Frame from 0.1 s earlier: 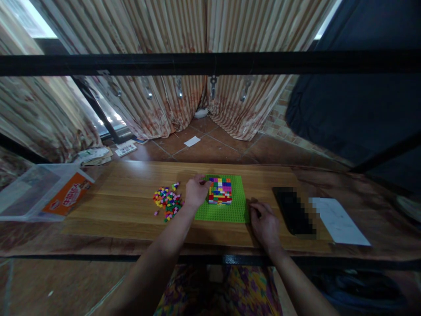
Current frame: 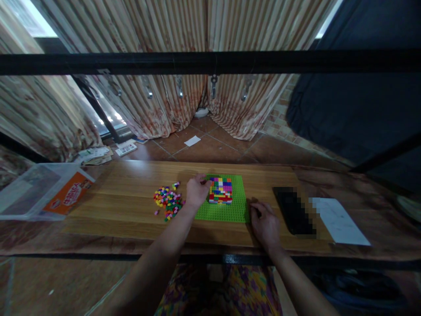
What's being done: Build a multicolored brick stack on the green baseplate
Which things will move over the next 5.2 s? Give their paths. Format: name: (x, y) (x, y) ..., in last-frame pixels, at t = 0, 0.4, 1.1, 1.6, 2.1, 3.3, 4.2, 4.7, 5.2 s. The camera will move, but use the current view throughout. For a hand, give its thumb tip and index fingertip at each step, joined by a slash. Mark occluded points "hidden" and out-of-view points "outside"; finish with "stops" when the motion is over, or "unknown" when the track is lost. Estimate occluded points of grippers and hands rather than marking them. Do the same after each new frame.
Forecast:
small yellow brick: hidden hidden hidden (183, 202) (214, 185) hidden hidden hidden hidden
left hand: (209, 182)/(207, 177) (203, 189)/(203, 185) (156, 215)/(158, 215) (183, 204)/(186, 205) (215, 187)/(217, 188) (217, 193)/(218, 195) (161, 222)/(164, 217) (162, 217)/(164, 213) (170, 218)/(173, 216)

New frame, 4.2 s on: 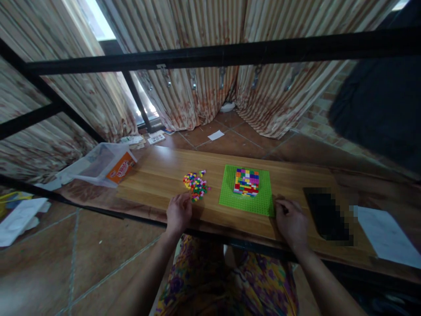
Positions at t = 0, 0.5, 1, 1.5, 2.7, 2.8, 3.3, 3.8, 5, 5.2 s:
small orange brick: hidden hidden hidden (209, 189) (240, 174) (238, 174) (234, 174) (238, 174) hidden hidden
left hand: (189, 200)/(192, 197) (190, 196)/(191, 194) (197, 199)/(199, 197) (211, 189)/(214, 188) (241, 177)/(238, 174) (241, 177)/(236, 174) (238, 177)/(235, 176) (237, 178)/(240, 177) (243, 180)/(242, 183) (241, 182)/(242, 184)

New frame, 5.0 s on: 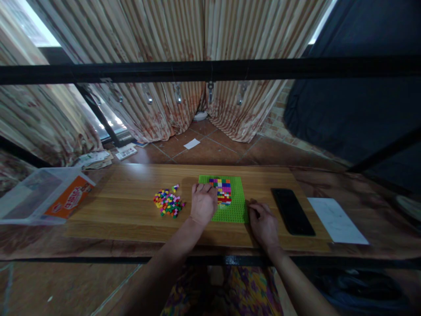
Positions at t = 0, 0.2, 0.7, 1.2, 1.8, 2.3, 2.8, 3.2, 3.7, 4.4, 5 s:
left hand: (216, 192)/(216, 195) (214, 194)/(217, 196) (195, 199)/(200, 197) (171, 223)/(172, 220) (174, 215)/(175, 212) (175, 215)/(177, 214) (174, 216)/(173, 214) (177, 211)/(178, 211) (208, 189)/(211, 190) (212, 187)/(215, 188) (212, 187)/(214, 188)

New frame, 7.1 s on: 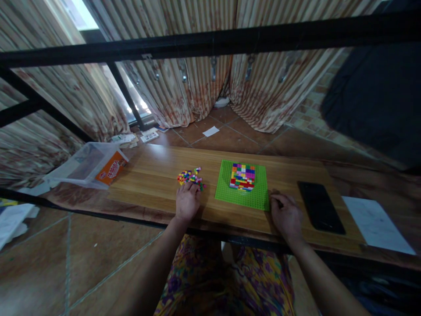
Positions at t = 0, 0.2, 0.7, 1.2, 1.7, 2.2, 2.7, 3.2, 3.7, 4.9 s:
small toy brick: hidden hidden (211, 180) (232, 172) (238, 171) (236, 169) (237, 168) (235, 168) hidden hidden
left hand: (198, 191)/(200, 190) (198, 190)/(199, 190) (211, 182)/(213, 182) (230, 174)/(234, 174) (237, 174)/(237, 173) (235, 174)/(238, 171) (233, 172)/(238, 170) (234, 172)/(234, 169) (232, 168)/(230, 167) (163, 180)/(165, 177)
right hand: (274, 198)/(270, 198) (274, 198)/(270, 198) (274, 198)/(269, 197) (274, 198)/(269, 197) (275, 197)/(269, 197) (274, 197)/(268, 197) (275, 197)/(269, 197) (274, 197)/(268, 197) (275, 197)/(269, 197) (215, 207)/(213, 207)

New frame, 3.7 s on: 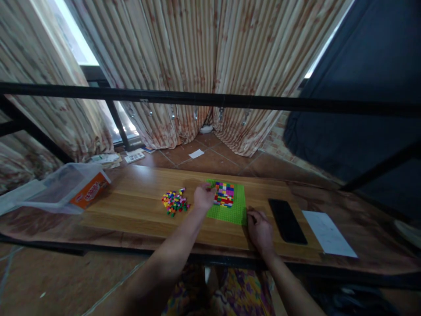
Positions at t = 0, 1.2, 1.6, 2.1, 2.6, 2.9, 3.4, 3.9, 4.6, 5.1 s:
small green brick: hidden hidden hidden (184, 214) (218, 233) (238, 240) (232, 209) (213, 198) (222, 195) hidden
left hand: (213, 188)/(212, 187) (147, 201)/(149, 198) (146, 201)/(148, 198) (147, 200)/(148, 198) (147, 199)/(149, 197) (147, 199)/(149, 197) (147, 200)/(149, 199) (175, 207)/(178, 202) (211, 209)/(214, 201) (213, 210)/(215, 201)
right hand: (251, 214)/(246, 214) (198, 226)/(196, 226) (187, 210)/(185, 209) (187, 220)/(181, 216) (220, 238)/(216, 234) (240, 243)/(238, 239) (234, 212)/(231, 210) (215, 200)/(211, 200) (222, 197)/(221, 194) (219, 198)/(221, 191)

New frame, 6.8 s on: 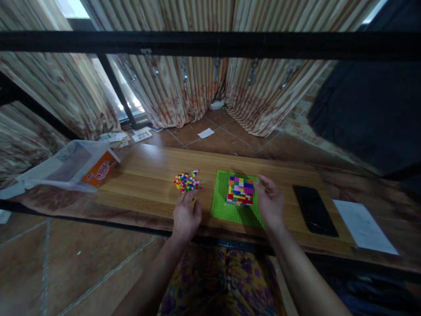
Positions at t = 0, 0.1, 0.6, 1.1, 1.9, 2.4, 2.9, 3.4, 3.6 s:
small red brick: hidden hidden hidden (204, 200) (232, 187) (231, 188) (232, 187) (231, 181) (232, 181)
left hand: (197, 200)/(199, 192) (182, 202)/(184, 197) (187, 201)/(187, 198) (204, 201)/(206, 201) (231, 189)/(233, 188) (229, 189)/(232, 190) (231, 190)/(232, 190) (232, 184)/(230, 184) (233, 184)/(231, 185)
right hand: (257, 182)/(257, 177) (262, 186)/(262, 182) (262, 198)/(261, 195) (260, 200)/(258, 198) (257, 204)/(252, 202) stops

